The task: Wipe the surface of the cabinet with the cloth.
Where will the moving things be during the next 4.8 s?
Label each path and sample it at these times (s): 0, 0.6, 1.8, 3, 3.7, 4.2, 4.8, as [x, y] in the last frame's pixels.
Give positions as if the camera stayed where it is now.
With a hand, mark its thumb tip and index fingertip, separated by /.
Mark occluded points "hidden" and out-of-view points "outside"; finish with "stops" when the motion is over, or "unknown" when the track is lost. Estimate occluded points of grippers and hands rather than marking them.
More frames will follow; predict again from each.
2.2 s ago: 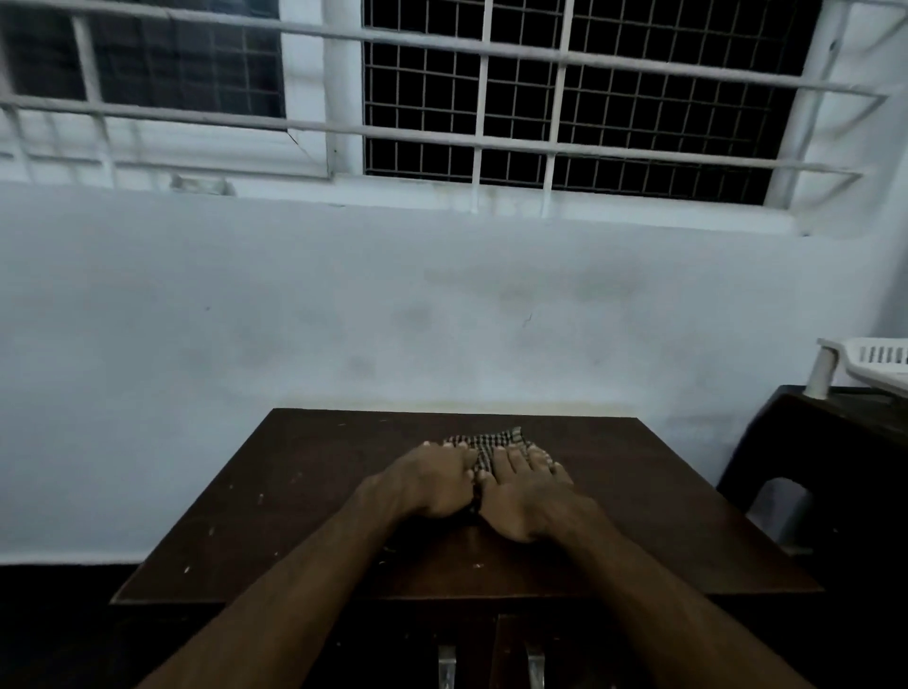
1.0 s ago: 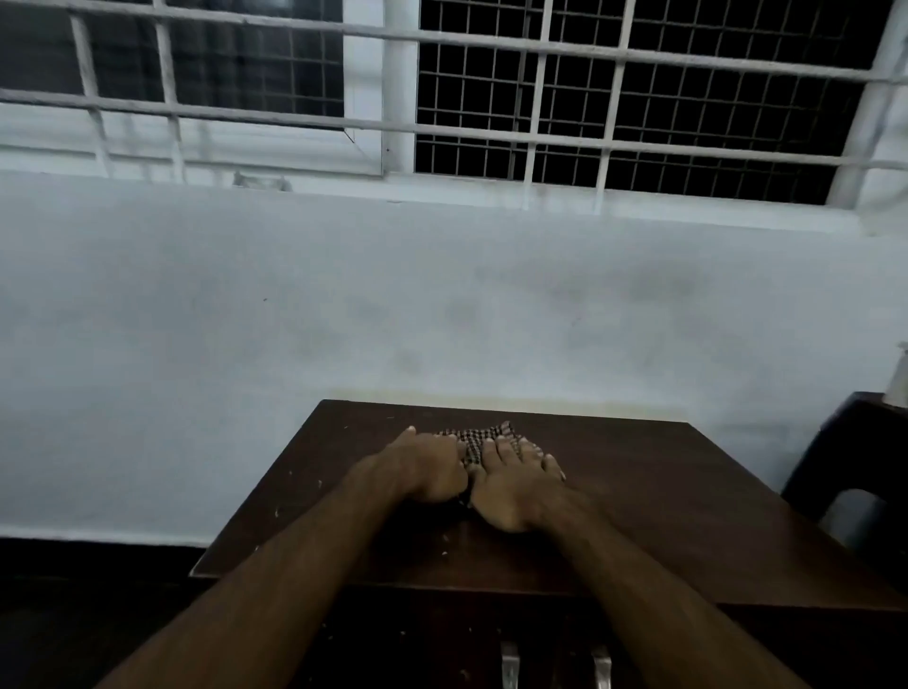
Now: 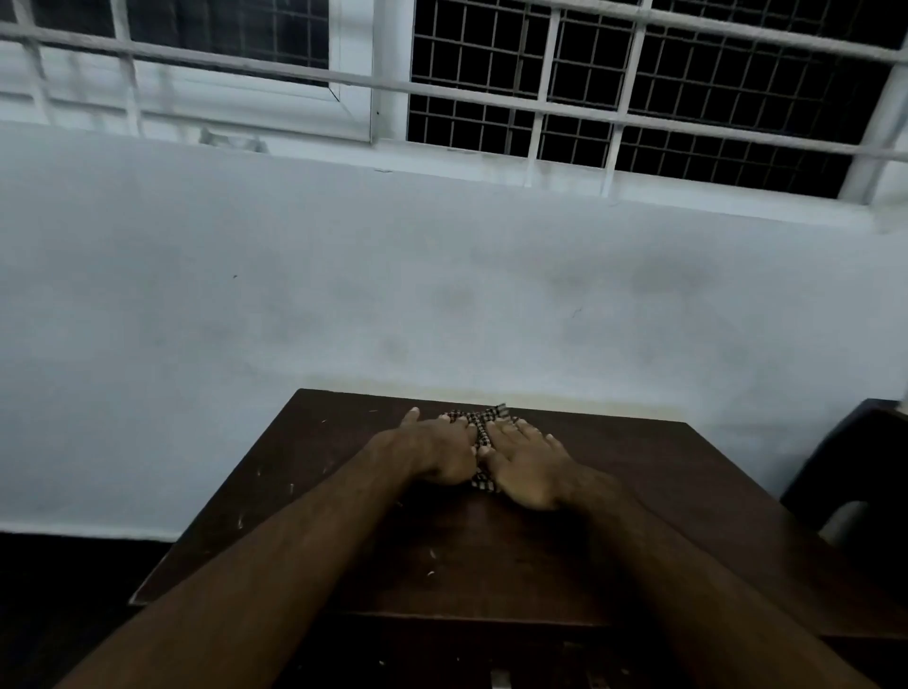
black and white checkered cloth: [481, 440] [534, 517] [245, 519] [460, 418] [675, 448] [800, 569] [369, 545]
left hand: [475, 445]/[473, 419] [518, 525]/[525, 481] [214, 529]/[250, 476] [455, 414]/[450, 395] [679, 451]/[664, 432] [799, 580]/[770, 530] [357, 558]/[371, 504]
right hand: [485, 445]/[492, 420] [533, 532]/[553, 491] [227, 541]/[277, 482] [465, 417]/[472, 396] [679, 456]/[676, 437] [819, 581]/[795, 534] [376, 558]/[392, 497]

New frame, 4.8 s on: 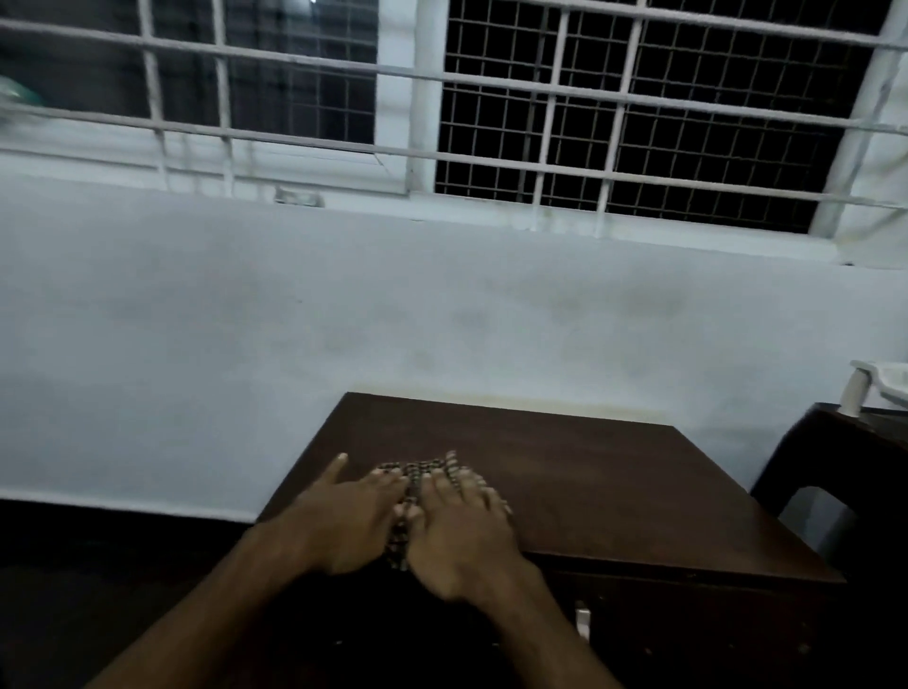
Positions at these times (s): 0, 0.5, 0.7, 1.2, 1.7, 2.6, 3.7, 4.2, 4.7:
black and white checkered cloth: [409, 497] [358, 441] [449, 436] [488, 461] [594, 460] [647, 443] [781, 595] [576, 581] [273, 558]
left hand: [402, 502]/[409, 471] [354, 443]/[353, 420] [447, 437]/[441, 416] [488, 464]/[485, 436] [588, 473]/[575, 461] [639, 454]/[625, 438] [772, 582]/[745, 563] [553, 568]/[558, 537] [244, 542]/[259, 509]
right hand: [414, 503]/[424, 467] [362, 443]/[373, 419] [452, 436]/[463, 417] [494, 464]/[495, 437] [601, 466]/[600, 444] [650, 442]/[656, 431] [839, 601]/[796, 549] [623, 592]/[592, 548] [304, 542]/[292, 535]

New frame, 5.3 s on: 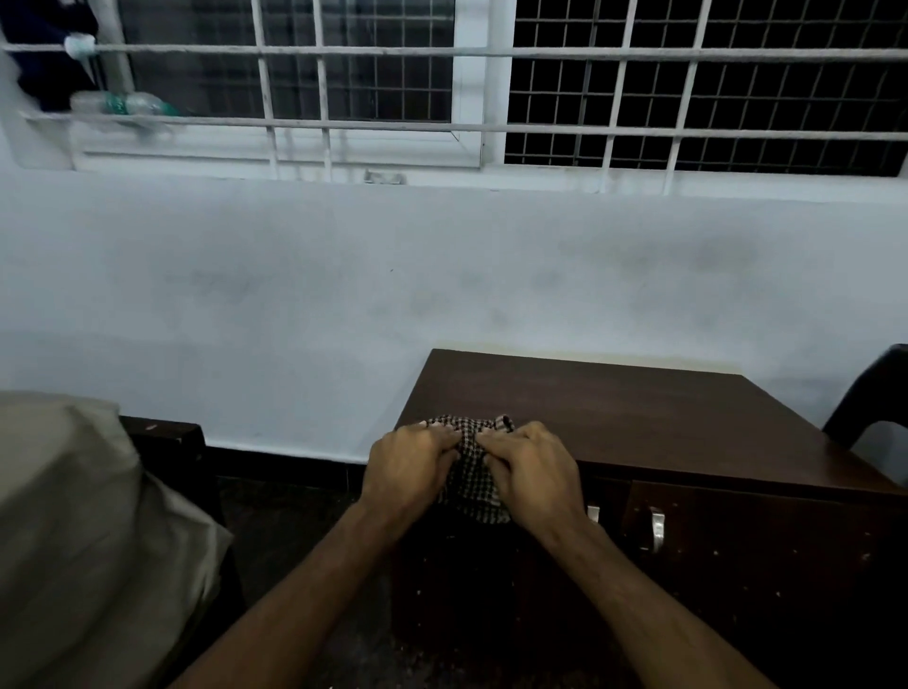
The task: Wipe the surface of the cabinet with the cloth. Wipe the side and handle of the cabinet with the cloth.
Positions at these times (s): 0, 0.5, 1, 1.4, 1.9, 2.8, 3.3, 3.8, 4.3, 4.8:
black and white checkered cloth: [471, 466] [511, 472] [827, 512] [854, 512] [752, 501] [439, 482] [430, 515] [426, 509] [428, 532] [432, 504]
left hand: [457, 446]/[458, 436] [501, 451]/[491, 445] [817, 483]/[783, 476] [849, 487]/[829, 480] [740, 476]/[730, 464] [427, 472]/[414, 472] [416, 484]/[413, 501] [416, 467]/[416, 490] [422, 499]/[418, 520] [419, 476]/[413, 498]
right hand: [491, 457]/[476, 439] [535, 462]/[517, 445] [846, 498]/[822, 472] [883, 505]/[846, 475] [789, 498]/[757, 466] [454, 488]/[453, 464] [450, 487]/[457, 502] [443, 465]/[447, 469] [438, 539]/[424, 560] [445, 500]/[445, 513]

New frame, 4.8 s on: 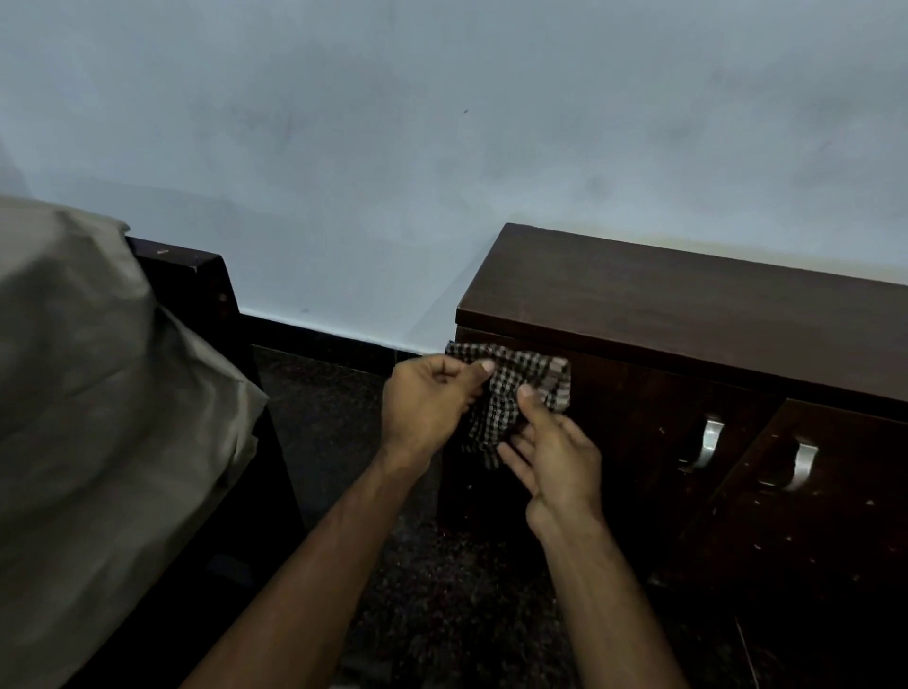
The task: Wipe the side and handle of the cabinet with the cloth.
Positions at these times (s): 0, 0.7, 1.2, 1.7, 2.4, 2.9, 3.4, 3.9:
black and white checkered cloth: [502, 395] [486, 470] [480, 515] [480, 535] [506, 542] [549, 550] [585, 562] [601, 548]
left hand: [489, 360]/[479, 385] [479, 441]/[470, 460] [467, 490]/[458, 514] [467, 526]/[455, 529] [491, 530]/[476, 535] [529, 544]/[517, 547] [567, 550]/[557, 557] [588, 535]/[574, 542]
right hand: [520, 392]/[517, 408] [505, 460]/[505, 470] [494, 506]/[497, 509] [489, 537]/[488, 541] [519, 544]/[529, 550] [567, 560]/[571, 553] [600, 571]/[606, 564] [629, 556]/[647, 552]

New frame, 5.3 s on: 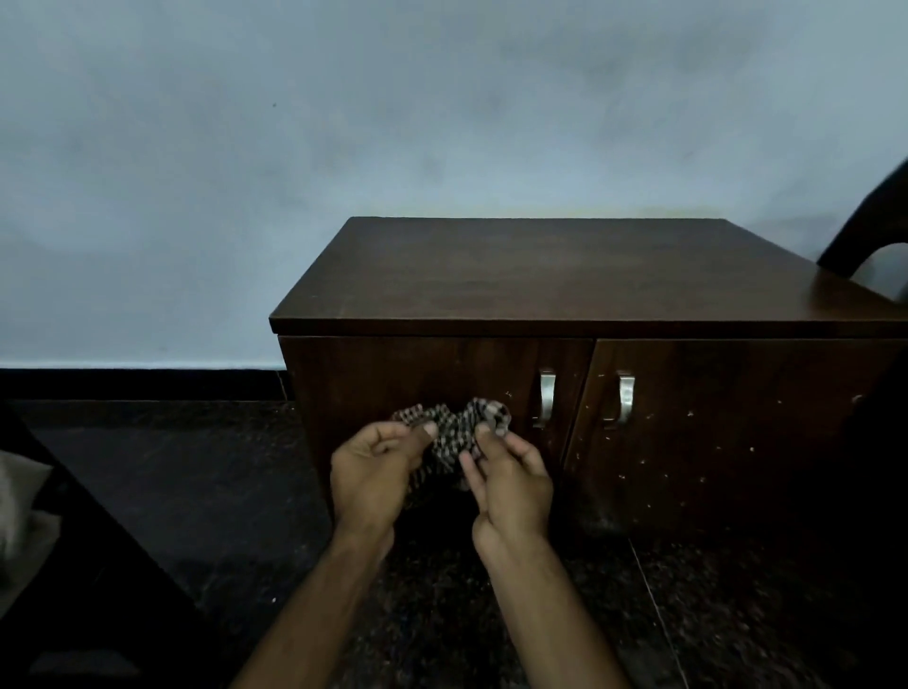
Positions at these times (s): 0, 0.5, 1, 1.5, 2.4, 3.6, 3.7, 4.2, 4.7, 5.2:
black and white checkered cloth: [450, 435] [467, 398] [488, 419] [510, 458] [530, 437] [536, 417] [531, 433] [514, 417] [517, 416] [519, 430]
left hand: [432, 430]/[417, 441] [452, 379]/[433, 389] [473, 399]/[454, 413] [495, 441]/[476, 455] [517, 422]/[496, 436] [523, 407]/[508, 413] [516, 412]/[498, 420] [494, 387]/[475, 402] [503, 396]/[482, 410] [507, 399]/[486, 417]
right hand: [477, 432]/[489, 434] [496, 392]/[497, 395] [502, 433]/[501, 433] [541, 452]/[554, 445] [562, 422]/[572, 422] [569, 416]/[570, 402] [567, 422]/[572, 412] [553, 406]/[559, 389] [550, 374]/[563, 370] [548, 426]/[556, 412]

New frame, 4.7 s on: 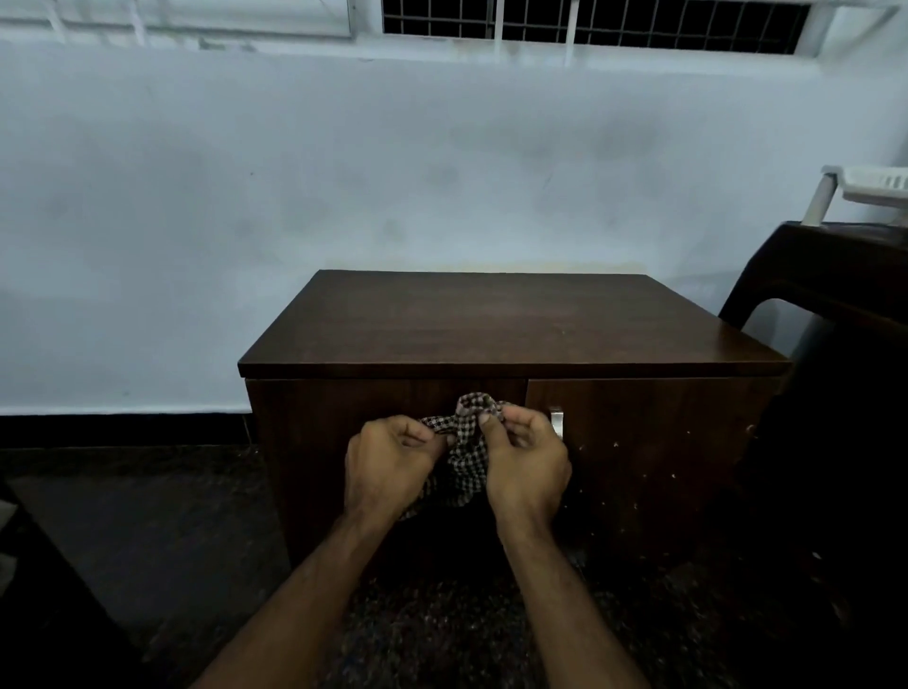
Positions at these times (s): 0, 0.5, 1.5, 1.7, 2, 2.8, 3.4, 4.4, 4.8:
black and white checkered cloth: [463, 449] [465, 462] [465, 466] [468, 468] [476, 479] [459, 451] [464, 454] [466, 445] [464, 456]
left hand: [450, 431]/[432, 445] [454, 434]/[435, 450] [450, 436]/[438, 451] [452, 436]/[436, 452] [459, 442]/[439, 458] [441, 421]/[426, 426] stops
right hand: [491, 411]/[501, 407] [492, 458]/[498, 445] [490, 467]/[498, 465] [487, 465]/[497, 470] [502, 466]/[518, 473] [493, 447]/[500, 445] [497, 441]/[507, 449] [483, 412]/[501, 423] [483, 453]/[503, 442]

